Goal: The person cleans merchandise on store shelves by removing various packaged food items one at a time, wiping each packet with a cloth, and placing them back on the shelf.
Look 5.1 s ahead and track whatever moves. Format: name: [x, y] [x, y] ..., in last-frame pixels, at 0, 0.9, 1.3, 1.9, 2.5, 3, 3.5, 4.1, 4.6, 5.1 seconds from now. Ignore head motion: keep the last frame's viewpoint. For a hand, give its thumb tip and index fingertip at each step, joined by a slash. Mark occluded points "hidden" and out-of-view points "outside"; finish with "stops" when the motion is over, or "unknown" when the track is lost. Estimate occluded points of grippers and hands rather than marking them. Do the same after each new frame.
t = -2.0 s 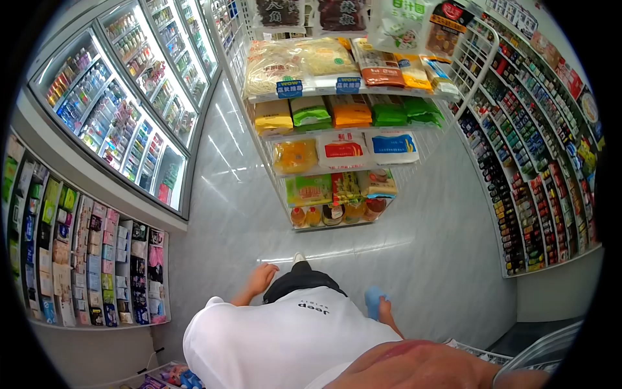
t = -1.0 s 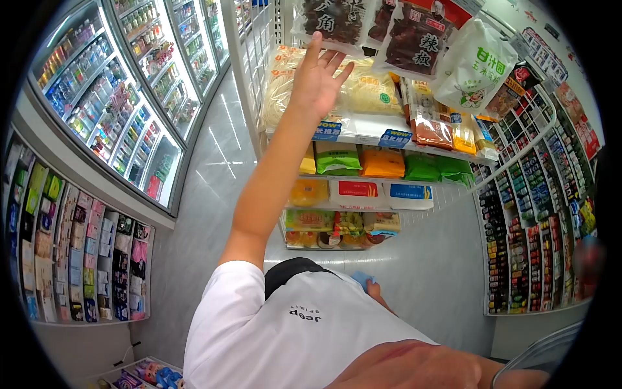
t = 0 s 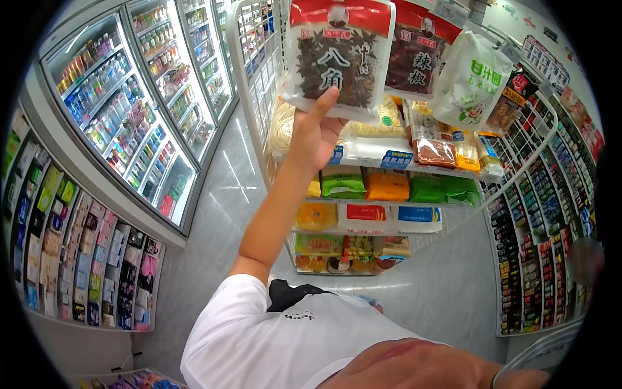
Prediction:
star anise packet: [337, 56] [348, 239] [353, 243] [361, 240] [362, 243] [360, 254] [350, 256] [362, 260] [352, 244] [367, 251]
blue cleaning cloth: [370, 301] [407, 242] [375, 233] [361, 250] [361, 244] [374, 229] [355, 250] [376, 232] [373, 243] [392, 262]
left hand: [332, 90]/[332, 74] [332, 253]/[341, 239] [341, 255]/[351, 242] [327, 237]/[356, 235] [323, 241]/[353, 237] [328, 249]/[355, 248] [323, 250]/[343, 243] [338, 258]/[358, 255] [339, 244]/[350, 235] [364, 264]/[369, 241]
right hand: [375, 299]/[377, 306] [406, 260]/[407, 246] [370, 254]/[374, 233] [355, 282]/[356, 258] [358, 270]/[356, 250] [368, 251]/[369, 231] [348, 279]/[343, 258] [373, 251]/[374, 231] [375, 262]/[375, 242] [390, 257]/[375, 248]

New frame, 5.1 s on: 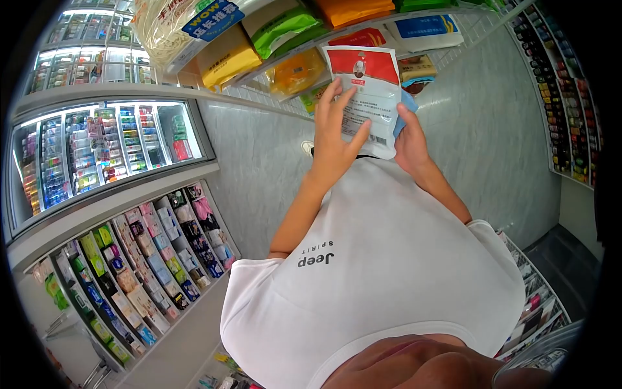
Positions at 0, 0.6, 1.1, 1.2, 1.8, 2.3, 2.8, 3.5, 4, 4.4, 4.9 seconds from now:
star anise packet: [363, 101] [357, 112] [343, 111] [337, 112] [347, 124] [350, 122] [364, 124] [352, 108] stops
blue cleaning cloth: [406, 107] [405, 106] [404, 106] [408, 100] [349, 103] [344, 106] [352, 88] [349, 124] [347, 130] [348, 112] [360, 101]
left hand: [365, 123]/[357, 90] [322, 116]/[338, 109] [305, 116]/[327, 103] [302, 118]/[324, 103] [320, 123]/[340, 108] [317, 122]/[339, 108] [339, 117]/[358, 106] [306, 110]/[341, 94] [302, 110]/[344, 96] [313, 112]/[340, 95] [319, 111]/[344, 94]
right hand: [400, 102]/[377, 92] [394, 103]/[369, 100] [418, 99]/[399, 93] [432, 97]/[414, 88] [354, 138]/[343, 108] [352, 140]/[341, 111] [359, 119]/[349, 90] [359, 165]/[336, 147] [356, 167]/[335, 151] [355, 142]/[342, 119] [376, 117]/[367, 92]

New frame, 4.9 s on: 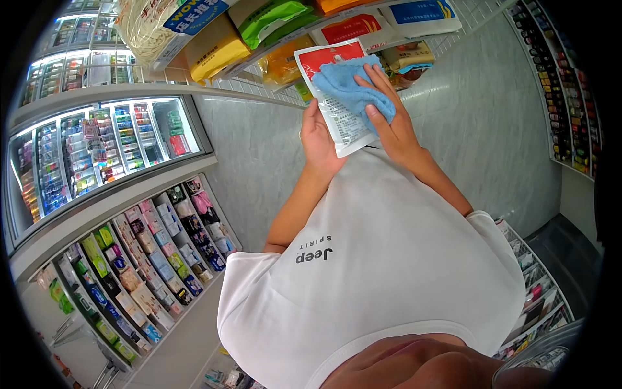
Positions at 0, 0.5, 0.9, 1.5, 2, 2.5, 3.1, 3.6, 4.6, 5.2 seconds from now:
star anise packet: [342, 97] [357, 107] [372, 119] [355, 108] [349, 104] [355, 106] [350, 101] [293, 88] hidden hidden
blue cleaning cloth: [354, 88] [367, 87] [382, 76] [347, 108] [346, 125] [364, 102] [384, 98] [383, 101] [398, 92] [396, 92]
left hand: [312, 101]/[337, 82] [327, 106]/[355, 92] [353, 121]/[365, 96] [317, 112]/[342, 96] [312, 109]/[339, 96] [343, 115]/[344, 90] [360, 120]/[328, 90] [326, 106]/[255, 85] unknown
right hand: [370, 105]/[360, 79] [383, 98]/[372, 71] [394, 84]/[377, 60] [355, 143]/[339, 124] [359, 156]/[339, 142] [382, 105]/[366, 89] [395, 94]/[370, 84] [405, 90]/[378, 81] [425, 84]/[401, 70] [423, 84]/[399, 71]

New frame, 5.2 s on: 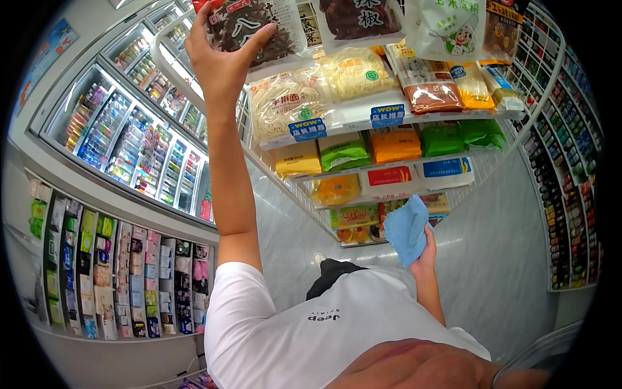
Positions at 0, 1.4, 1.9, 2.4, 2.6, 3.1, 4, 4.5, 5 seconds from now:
star anise packet: [249, 23] [268, 16] [267, 12] [267, 12] [267, 12] [267, 12] [267, 12] hidden hidden
dried red chili packet: [358, 10] [358, 10] [368, 19] [375, 7] [380, 7] [387, 11] [397, 162] [373, 221] [367, 226]
blue cleaning cloth: [407, 230] [403, 233] [404, 234] [406, 234] [405, 234] [402, 234] [398, 244] [411, 231] [400, 229]
left hand: [278, 24]/outside [286, 24]/[262, 12] [351, 23]/[315, 5] [356, 25]/[342, 14] [359, 25]/[343, 13] [359, 22]/[344, 10] [371, 191]/[370, 167] [362, 244]/[361, 227] [360, 239]/[367, 230]

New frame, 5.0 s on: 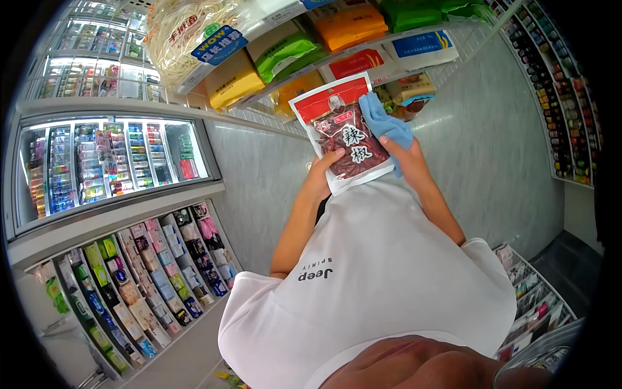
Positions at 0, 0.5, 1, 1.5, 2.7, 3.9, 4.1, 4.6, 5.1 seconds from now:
dried red chili packet: [343, 133] [340, 132] [345, 131] [361, 144] [347, 128] [367, 147] [369, 151] [349, 121] [356, 127]
blue cleaning cloth: [386, 126] [413, 117] [361, 120] [371, 98] [355, 161] [373, 98] [361, 111] [360, 154] [378, 120]
left hand: [340, 150]/[347, 136] [335, 148]/[344, 133] [341, 153]/[352, 129] [357, 166]/[367, 142] [309, 124]/[345, 115] [353, 134]/[374, 129] [335, 132]/[374, 126] [309, 126]/[345, 113] [330, 124]/[365, 115]
right hand: [384, 138]/[383, 122] [409, 132]/[410, 113] [365, 145]/[362, 114] [365, 117]/[366, 88] [367, 196]/[343, 180] [369, 119]/[364, 88] [358, 146]/[343, 117] [368, 193]/[346, 171] [386, 139]/[376, 114]

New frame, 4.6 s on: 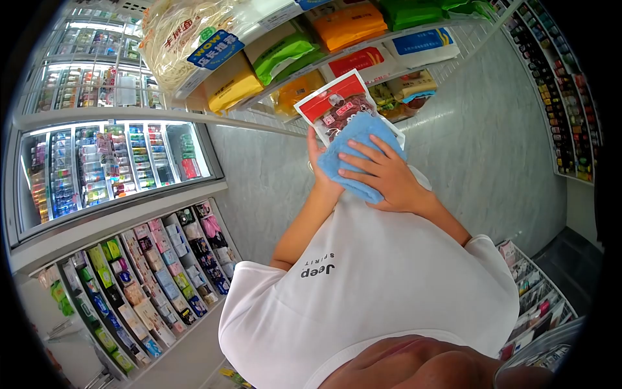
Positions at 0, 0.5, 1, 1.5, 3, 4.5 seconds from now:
dried red chili packet: [349, 122] [356, 127] [385, 123] [365, 129] [351, 134] [369, 140]
blue cleaning cloth: [361, 156] [378, 121] [346, 127] [408, 132] [374, 132] [387, 101]
left hand: [308, 128]/[344, 113] [329, 125]/[365, 115] [362, 137]/[339, 104] [349, 141]/[337, 112] [330, 132]/[355, 118] [361, 145]/[360, 120]
right hand: [368, 194]/[346, 173] [386, 140]/[376, 115] [408, 121]/[381, 112] [396, 130]/[373, 127] [372, 155]/[369, 124] [387, 105]/[378, 82]

